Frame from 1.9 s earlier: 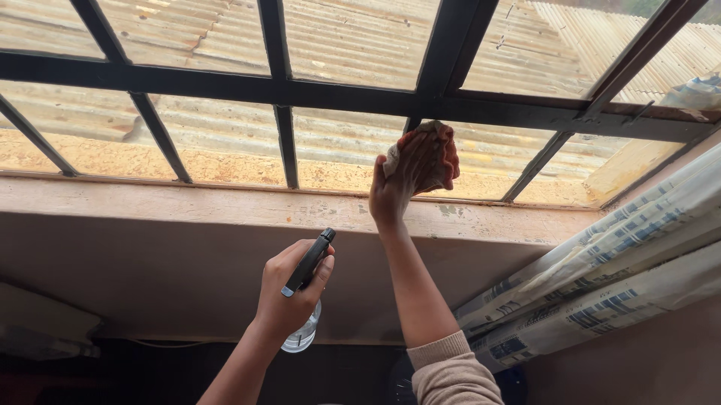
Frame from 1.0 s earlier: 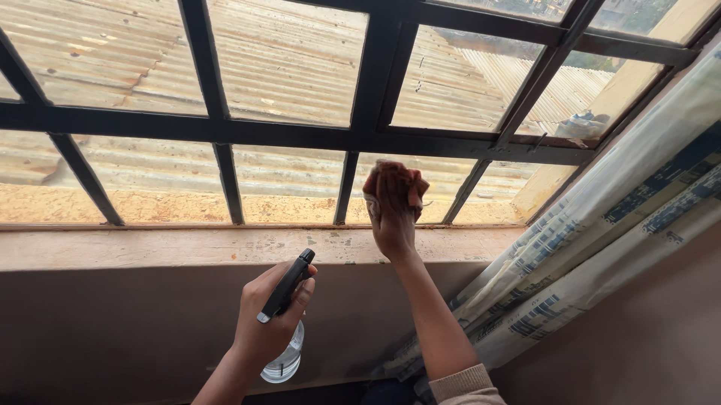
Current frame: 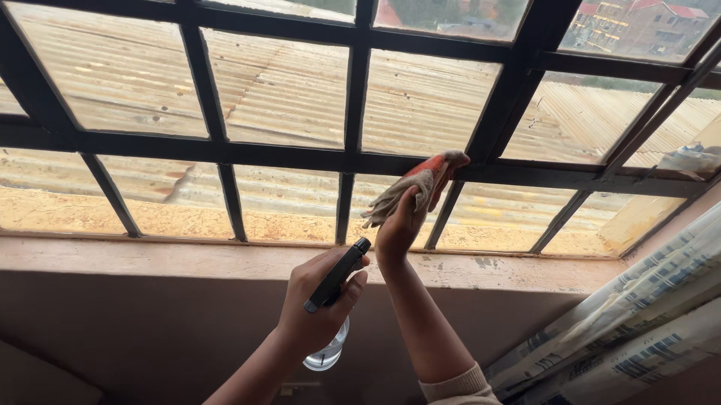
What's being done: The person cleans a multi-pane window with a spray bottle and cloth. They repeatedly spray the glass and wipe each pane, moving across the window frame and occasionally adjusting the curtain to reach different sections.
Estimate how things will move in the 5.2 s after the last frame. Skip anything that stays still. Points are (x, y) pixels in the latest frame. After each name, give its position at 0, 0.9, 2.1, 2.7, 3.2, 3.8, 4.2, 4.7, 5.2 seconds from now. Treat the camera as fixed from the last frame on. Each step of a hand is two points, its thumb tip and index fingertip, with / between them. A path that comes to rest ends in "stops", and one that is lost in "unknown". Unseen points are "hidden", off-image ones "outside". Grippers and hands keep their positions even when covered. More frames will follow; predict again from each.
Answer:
clear spray bottle with black nozzle: (330, 309) (160, 247) (410, 259) (466, 243) (507, 228) (550, 219) (554, 224) (542, 211) (558, 229)
orange and beige cloth: (415, 187) (382, 27) (559, 46) (566, 114) (642, 118) (631, 131) outside outside (672, 29)
left hand: (363, 274)/(364, 259) (214, 205)/(228, 204) (417, 213)/(422, 205) (480, 209)/(478, 193) (530, 206)/(522, 190) (573, 190)/(557, 174) (569, 186)/(561, 176) (560, 173)/(555, 164) (585, 188)/(579, 176)
right hand: (407, 185)/(437, 164) (357, 40)/outside (532, 67)/(545, 32) (546, 137)/(565, 105) (598, 129)/(636, 94) (605, 146)/(606, 130) (705, 15)/outside (621, 17)/outside (648, 55)/(663, 17)

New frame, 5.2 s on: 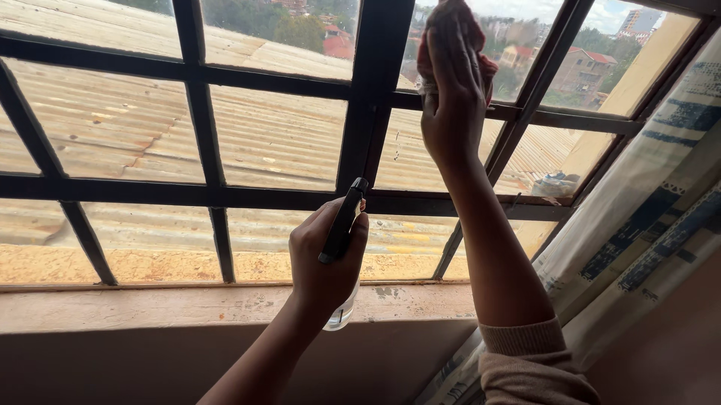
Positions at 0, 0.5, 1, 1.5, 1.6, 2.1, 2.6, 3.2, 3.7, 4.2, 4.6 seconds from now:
clear spray bottle with black nozzle: (340, 258) (446, 228) (498, 204) (480, 244) (473, 253) (440, 280) (377, 338) outside outside outside outside
orange and beige cloth: (454, 54) (578, 77) (627, 85) (549, 154) (584, 152) (527, 159) (531, 257) outside outside (5, 326) (29, 237)
left hand: (365, 213)/(362, 200) (482, 184)/(474, 191) (540, 159)/(521, 165) (506, 222)/(492, 222) (497, 227)/(483, 226) (472, 240)/(459, 248) (405, 297)/(400, 290) outside outside outside outside
right hand: (445, 79)/(440, 42) (578, 74)/(602, 36) (629, 90)/(661, 44) (555, 166)/(564, 132) (557, 162)/(578, 126) (533, 168)/(542, 136) (543, 251)/(540, 229) outside/(123, 403) (51, 387)/outside (52, 299)/(32, 280) (2, 238)/(82, 228)

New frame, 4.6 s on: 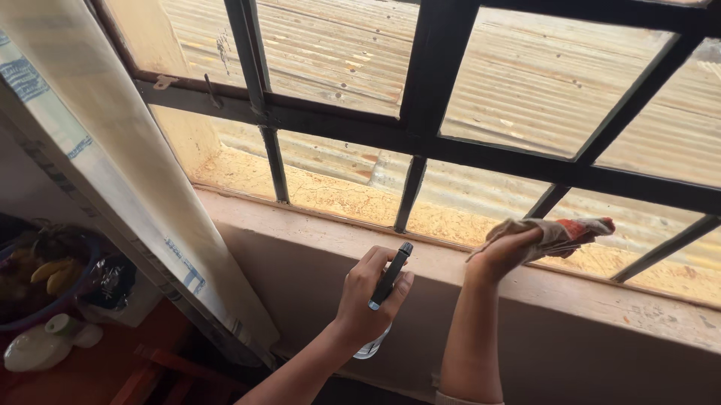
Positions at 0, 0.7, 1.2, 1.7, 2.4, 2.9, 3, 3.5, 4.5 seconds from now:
clear spray bottle with black nozzle: (379, 304) (275, 246) (283, 227) (237, 223) (186, 231) (155, 218) (150, 213) (180, 181) (216, 159)
orange and beige cloth: (545, 236) (387, 169) (393, 166) (322, 168) (227, 155) (205, 135) (238, 107) (297, 28) (315, 26)
left hand: (407, 275)/(400, 268) (305, 215)/(304, 213) (306, 193)/(306, 193) (252, 184)/(252, 187) (185, 189)/(180, 195) (161, 171)/(157, 185) (155, 165)/(152, 179) (197, 139)/(195, 142) (232, 108)/(223, 104)
right hand: (547, 238)/(589, 237) (350, 184)/(378, 164) (363, 180)/(370, 159) (311, 185)/(300, 166) (213, 171)/(191, 158) (202, 155)/(183, 135) (226, 124)/(206, 108) (254, 67)/(256, 21) (288, 56)/(284, 29)

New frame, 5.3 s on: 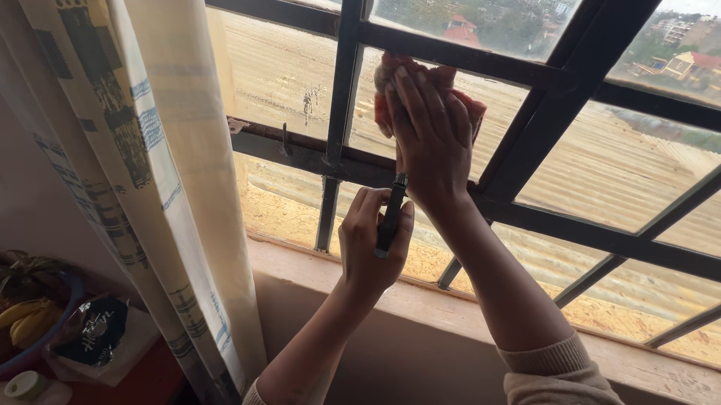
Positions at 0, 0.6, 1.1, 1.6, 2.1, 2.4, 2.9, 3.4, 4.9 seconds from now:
clear spray bottle with black nozzle: (381, 245) (363, 251) (278, 275) (277, 282) (250, 304) (245, 308) (212, 328) (189, 324) (140, 260)
orange and beige cloth: (426, 104) (422, 113) (461, 134) (451, 154) (362, 172) (313, 212) (293, 167) (294, 149) (283, 116)
left hand: (408, 206)/(397, 201) (385, 210)/(377, 209) (307, 222)/(303, 222) (303, 234)/(302, 235) (278, 254)/(276, 254) (269, 259)/(268, 259) (235, 276)/(235, 279) (217, 270)/(217, 269) (161, 196)/(162, 195)
right hand: (396, 127)/(379, 103) (396, 125)/(389, 109) (419, 137)/(402, 129) (433, 157)/(412, 146) (343, 184)/(340, 162) (301, 225)/(282, 215) (280, 189)/(265, 166) (264, 162)/(260, 138) (264, 137)/(269, 122)

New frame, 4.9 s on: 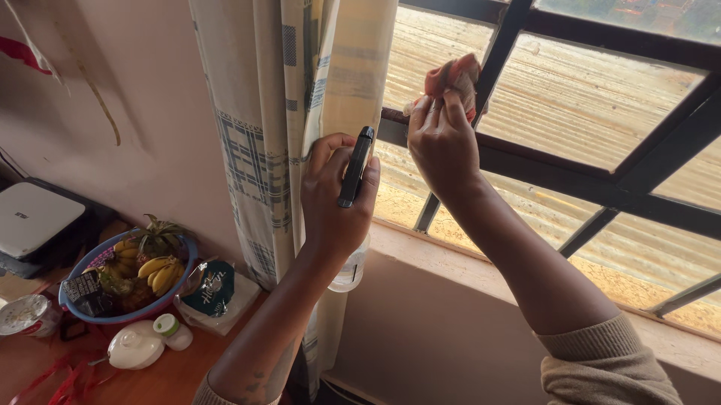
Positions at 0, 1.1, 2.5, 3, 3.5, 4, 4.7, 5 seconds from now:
clear spray bottle with black nozzle: (350, 213) (525, 375) outside outside outside outside outside outside
orange and beige cloth: (447, 91) (594, 346) outside outside outside outside outside outside
cream curtain with blue pattern: (295, 158) (327, 268) stops
left hand: (374, 159)/(367, 159) (562, 333)/(542, 323) outside outside outside outside outside outside
right hand: (425, 111)/(432, 97) (646, 325)/(620, 306) outside outside outside outside outside outside

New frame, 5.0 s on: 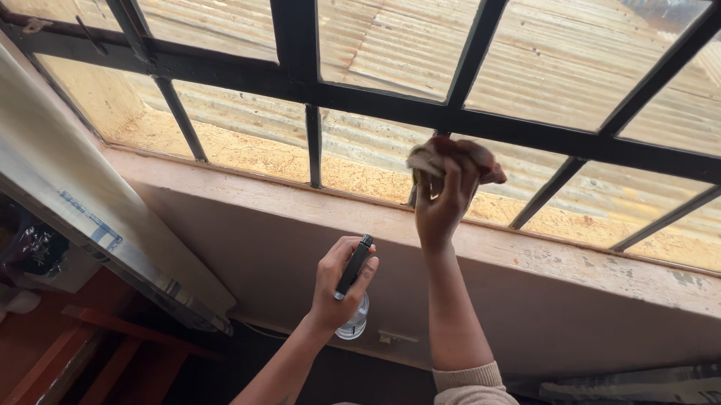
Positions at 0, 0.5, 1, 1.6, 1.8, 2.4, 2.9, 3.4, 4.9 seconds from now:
clear spray bottle with black nozzle: (351, 290) (293, 259) (275, 226) (251, 212) (233, 209) (227, 202) (303, 224) (397, 234) (607, 281)
orange and beige cloth: (455, 162) (370, 154) (335, 148) (343, 136) (373, 125) (293, 110) (471, 176) (628, 181) outside
left hand: (374, 257)/(371, 251) (316, 225)/(316, 224) (297, 191)/(296, 188) (271, 174)/(271, 172) (255, 171)/(255, 169) (256, 169)/(255, 167) (337, 193)/(335, 189) (440, 203)/(434, 200) (650, 256)/(640, 249)
right hand: (435, 175)/(464, 166) (364, 175)/(367, 155) (327, 172)/(325, 143) (323, 155)/(342, 118) (319, 121)/(369, 103) (278, 134)/(270, 98) (441, 163)/(478, 151) (594, 166)/(653, 162) outside

